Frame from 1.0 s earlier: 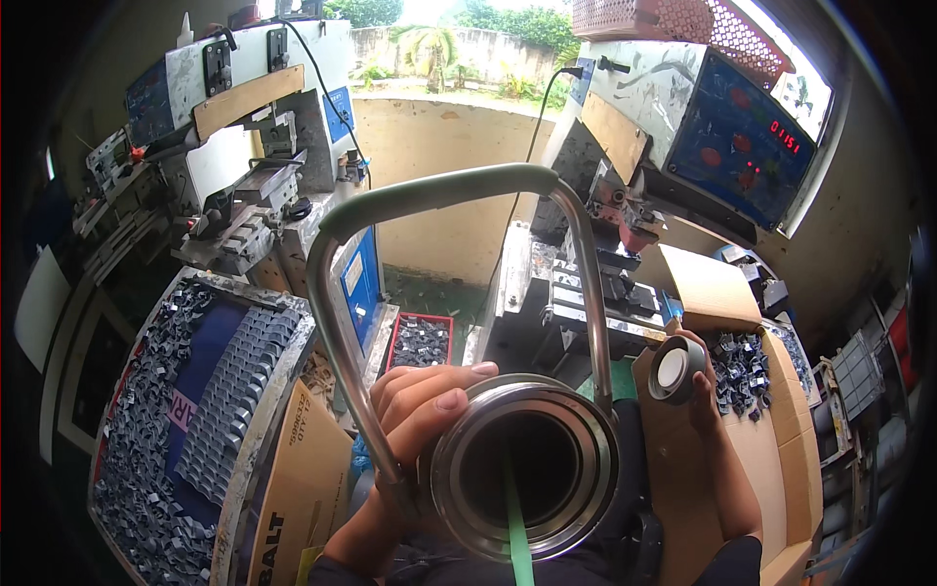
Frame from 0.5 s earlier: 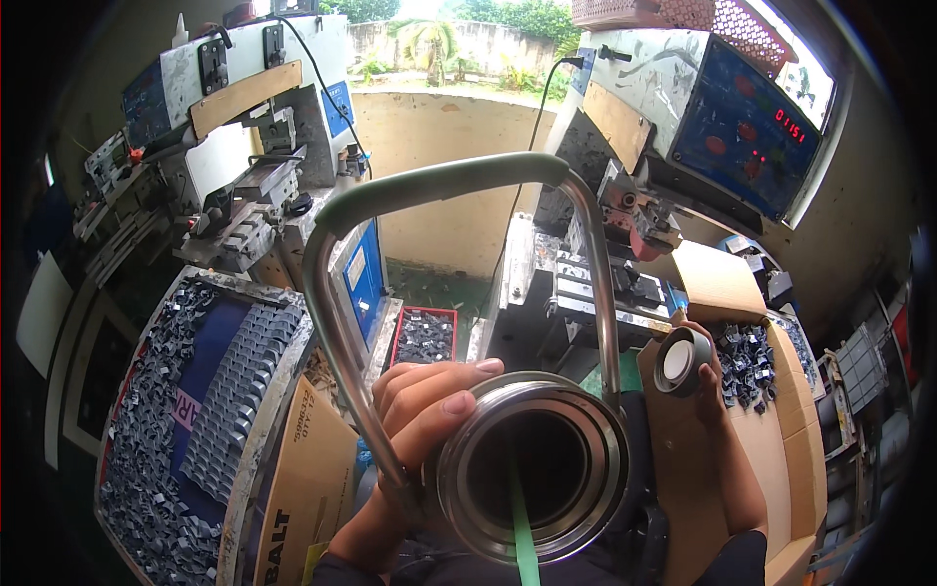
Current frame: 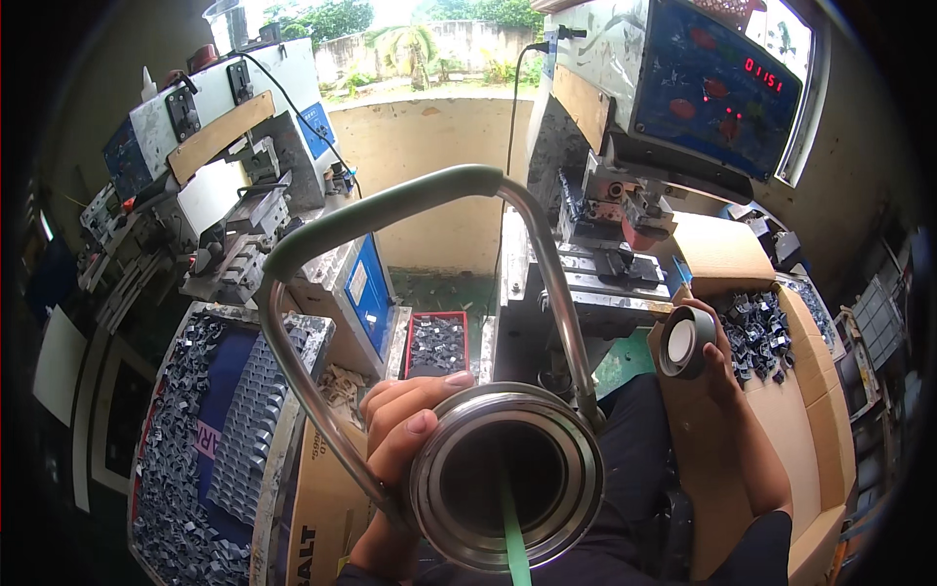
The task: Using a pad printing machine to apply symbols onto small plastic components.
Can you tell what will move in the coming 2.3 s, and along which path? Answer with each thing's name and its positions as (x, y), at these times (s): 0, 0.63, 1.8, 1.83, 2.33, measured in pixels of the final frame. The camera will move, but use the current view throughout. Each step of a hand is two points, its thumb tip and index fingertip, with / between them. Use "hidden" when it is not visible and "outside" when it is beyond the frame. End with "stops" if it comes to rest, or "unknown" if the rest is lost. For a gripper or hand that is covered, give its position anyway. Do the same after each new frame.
left hand: (497, 441)/(428, 406) (509, 458)/(448, 420) (500, 451)/(433, 419) (499, 451)/(431, 420) (488, 457)/(421, 431)

